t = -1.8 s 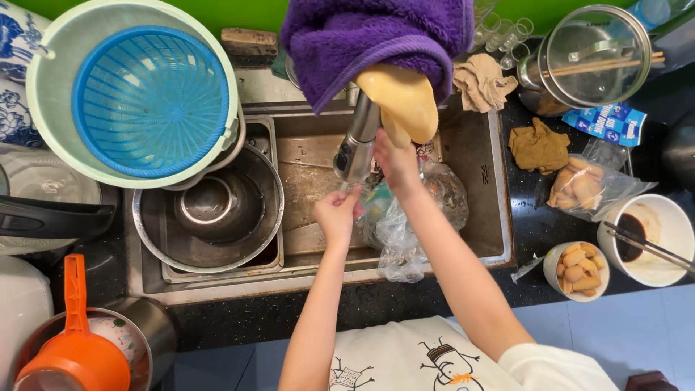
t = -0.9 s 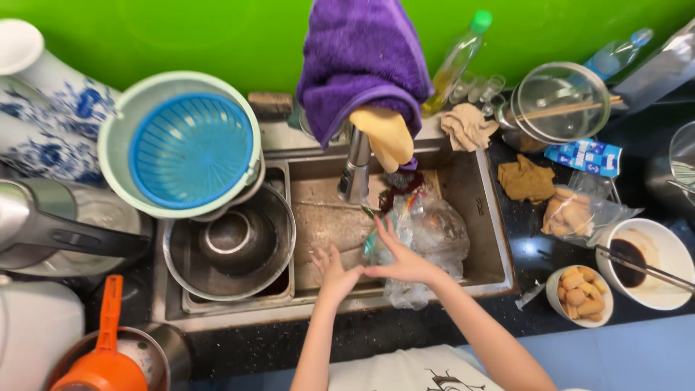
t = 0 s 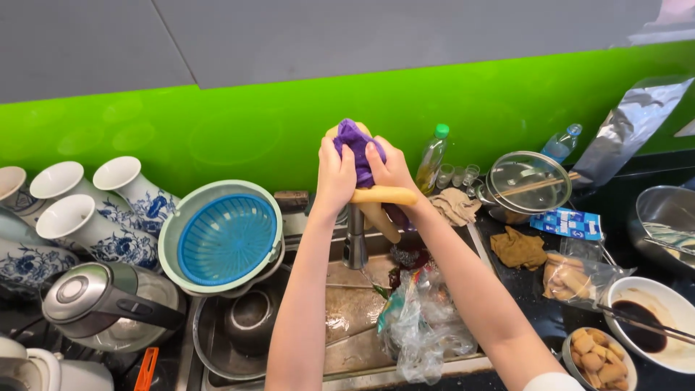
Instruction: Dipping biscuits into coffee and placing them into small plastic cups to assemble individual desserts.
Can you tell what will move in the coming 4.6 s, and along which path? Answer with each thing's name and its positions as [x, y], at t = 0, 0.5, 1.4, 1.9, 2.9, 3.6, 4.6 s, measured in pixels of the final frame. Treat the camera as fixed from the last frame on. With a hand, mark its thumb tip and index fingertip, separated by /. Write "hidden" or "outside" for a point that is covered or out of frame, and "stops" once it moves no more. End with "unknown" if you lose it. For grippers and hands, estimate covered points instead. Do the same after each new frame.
purple towel: [356, 152] [356, 138] hidden hidden hidden hidden hidden
left hand: [346, 146]/[343, 135] [309, 191]/[271, 157] outside/[518, 383] outside outside [671, 325]/[652, 326] outside
right hand: [368, 147]/[364, 149] [436, 187]/[436, 152] outside outside outside outside outside

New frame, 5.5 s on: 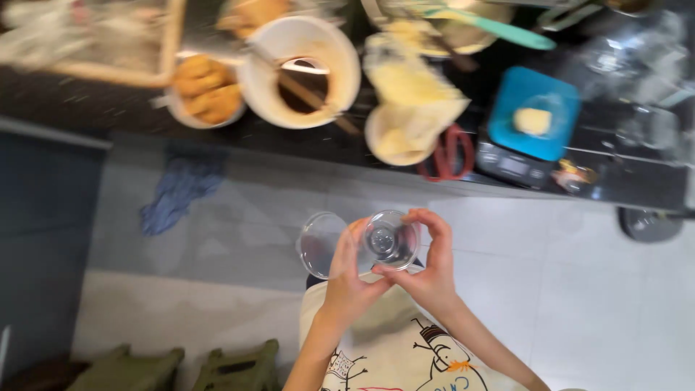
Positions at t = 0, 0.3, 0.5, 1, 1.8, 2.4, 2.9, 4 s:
pair of wooden chopsticks: [304, 90] [304, 90] [260, 96] [280, 85] [242, 164] [228, 163] [294, 154] [371, 148]
clear plastic cup with hinged lid: [388, 240] [274, 250] [216, 243] [131, 199] [130, 143] [140, 132] [147, 120] [165, 107]
ladyfinger biscuit piece: hidden hidden hidden hidden hidden [218, 114] [283, 86] [309, 111]
left hand: [400, 275]/[371, 222] [308, 263]/[266, 229] [258, 251]/[210, 225] [189, 209]/[128, 182] [177, 171]/[133, 132] [189, 165]/[146, 123] [193, 155]/[151, 109] [206, 144]/[168, 95]
right hand: [376, 271]/[419, 214] [309, 295]/[310, 206] [306, 154]/[310, 119] [289, 104]/[308, 104] [257, 176]/[258, 161] [244, 181]/[239, 161] [318, 169]/[308, 150] [386, 144]/[392, 130]

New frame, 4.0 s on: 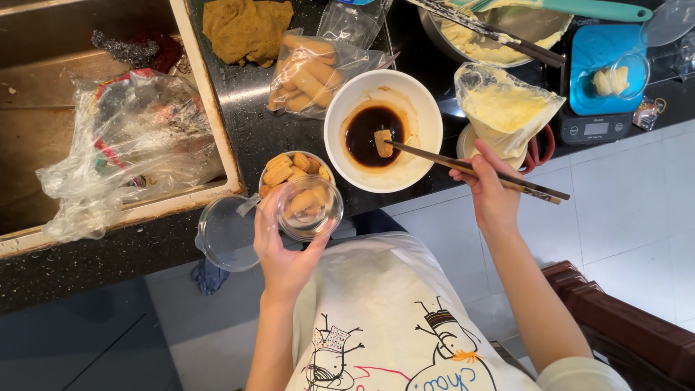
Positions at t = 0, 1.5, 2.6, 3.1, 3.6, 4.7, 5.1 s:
pair of wooden chopsticks: [478, 172] [433, 248] [423, 220] [376, 242] [481, 210] [428, 198] [467, 189]
clear plastic cup with hinged lid: [308, 209] [300, 227] [251, 233] [253, 232] [266, 229] [292, 222] [295, 218]
ladyfinger biscuit piece: [383, 143] [292, 228] [249, 234] [250, 233] [264, 228] [291, 223] [294, 220]
ladyfinger biscuit piece: hidden hidden hidden [288, 174] [388, 138] [386, 137] [398, 133]
left hand: [330, 221]/[288, 187] [331, 236]/[288, 197] [291, 238]/[240, 204] [292, 236]/[239, 204] [303, 233]/[253, 198] [321, 232]/[274, 196] [325, 228]/[278, 191]
right hand: [481, 159]/[479, 141] [411, 235]/[404, 230] [412, 209]/[403, 207] [370, 242]/[351, 227] [483, 198]/[482, 189] [411, 190]/[413, 177] [454, 174]/[453, 161]

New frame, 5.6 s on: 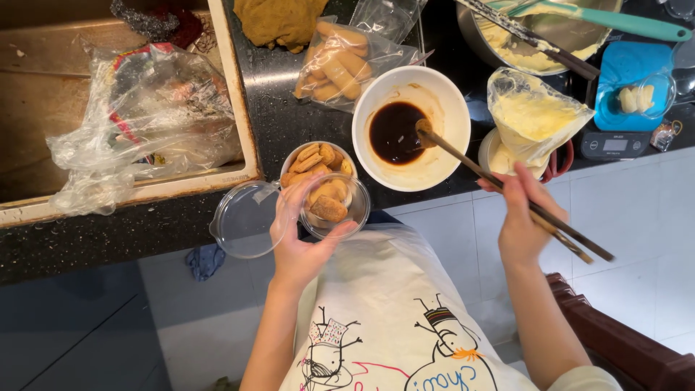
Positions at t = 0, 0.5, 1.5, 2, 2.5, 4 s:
pair of wooden chopsticks: [515, 195] [461, 253] [527, 247] [526, 248] [525, 239] outside
clear plastic cup with hinged lid: [333, 206] [338, 208] [278, 110] [309, 118] [366, 108] [366, 108]
ladyfinger biscuit piece: [329, 210] [331, 213] [272, 119] [302, 124] [360, 115] [360, 115]
ladyfinger biscuit piece: [425, 133] [344, 192] [286, 108] [314, 116] [371, 109] [371, 109]
left hand: [357, 224]/[317, 178] [363, 222]/[324, 179] [294, 135]/[269, 85] [304, 156]/[291, 106] [257, 168]/[227, 111] [648, 204]/[644, 186]
right hand: [510, 180]/[512, 162] [464, 247]/[458, 234] [521, 231]/[525, 212] [521, 233]/[529, 213] [519, 223]/[525, 205] outside/[688, 241]

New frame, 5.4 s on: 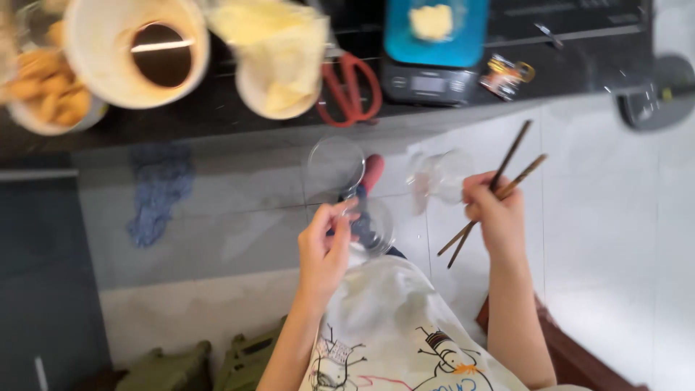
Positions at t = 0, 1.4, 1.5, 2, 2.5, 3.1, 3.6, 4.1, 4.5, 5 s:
pair of wooden chopsticks: [492, 198] [291, 174] [290, 167] [288, 154] [270, 161] [279, 177] [312, 181] [111, 200] [117, 197] [220, 143]
clear plastic cup with hinged lid: [367, 226] outside outside outside outside outside outside outside outside outside
clear plastic cup with hinged lid: [451, 176] [108, 153] [108, 144] [108, 127] [77, 122] [55, 139] stops
ladyfinger biscuit piece: hidden hidden hidden hidden hidden hidden hidden hidden [45, 146] [161, 77]
left hand: [346, 216]/[352, 214] outside outside outside outside outside outside [19, 251]/outside [39, 230]/outside [68, 188]/outside
right hand: [477, 186]/[477, 184] [269, 166]/[278, 169] [270, 159]/[277, 163] [271, 144]/[277, 151] [254, 150]/[261, 155] [255, 167]/[269, 160] [330, 171]/[308, 175] [94, 222]/[83, 194] [116, 209]/[76, 194] [218, 141]/[193, 124]

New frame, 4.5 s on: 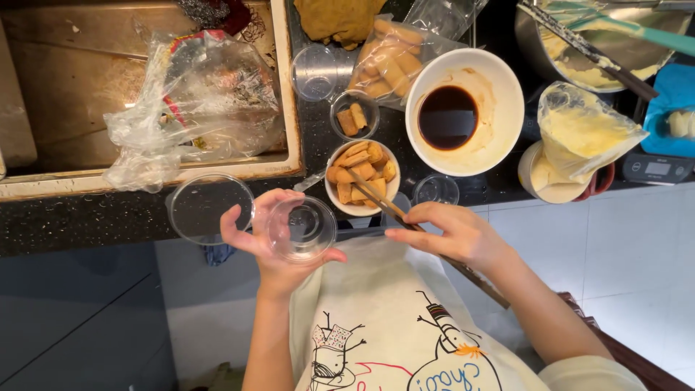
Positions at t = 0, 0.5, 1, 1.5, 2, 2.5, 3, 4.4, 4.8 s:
pair of wooden chopsticks: [428, 237] [507, 193] [492, 185] [526, 178] [560, 199] [495, 278] [513, 280] [498, 244] [518, 203]
clear plastic cup with hinged lid: [301, 229] [325, 205] [327, 201] [327, 199] [367, 195] [362, 206] [349, 209] [323, 202] [341, 190]
ladyfinger biscuit piece: [347, 174] [447, 117] [440, 118] [433, 126] [456, 126] [351, 214] [343, 211] [324, 205] [343, 193]
ladyfinger biscuit piece: hidden hidden hidden hidden hidden hidden hidden [372, 175] [456, 124]
left hand: [345, 255]/[245, 202] [367, 217]/[275, 180] [367, 213]/[276, 175] [366, 213]/[280, 171] [398, 221]/[338, 158] [390, 228]/[331, 168] [380, 231]/[316, 176] [359, 220]/[284, 175] [375, 210]/[306, 160]
right hand: [409, 243]/[392, 229] [489, 186]/[487, 172] [467, 180]/[468, 163] [506, 164]/[508, 149] [553, 181]/[560, 166] [453, 276]/[453, 260] [460, 261]/[462, 243] [467, 239]/[461, 230] [496, 191]/[495, 178]

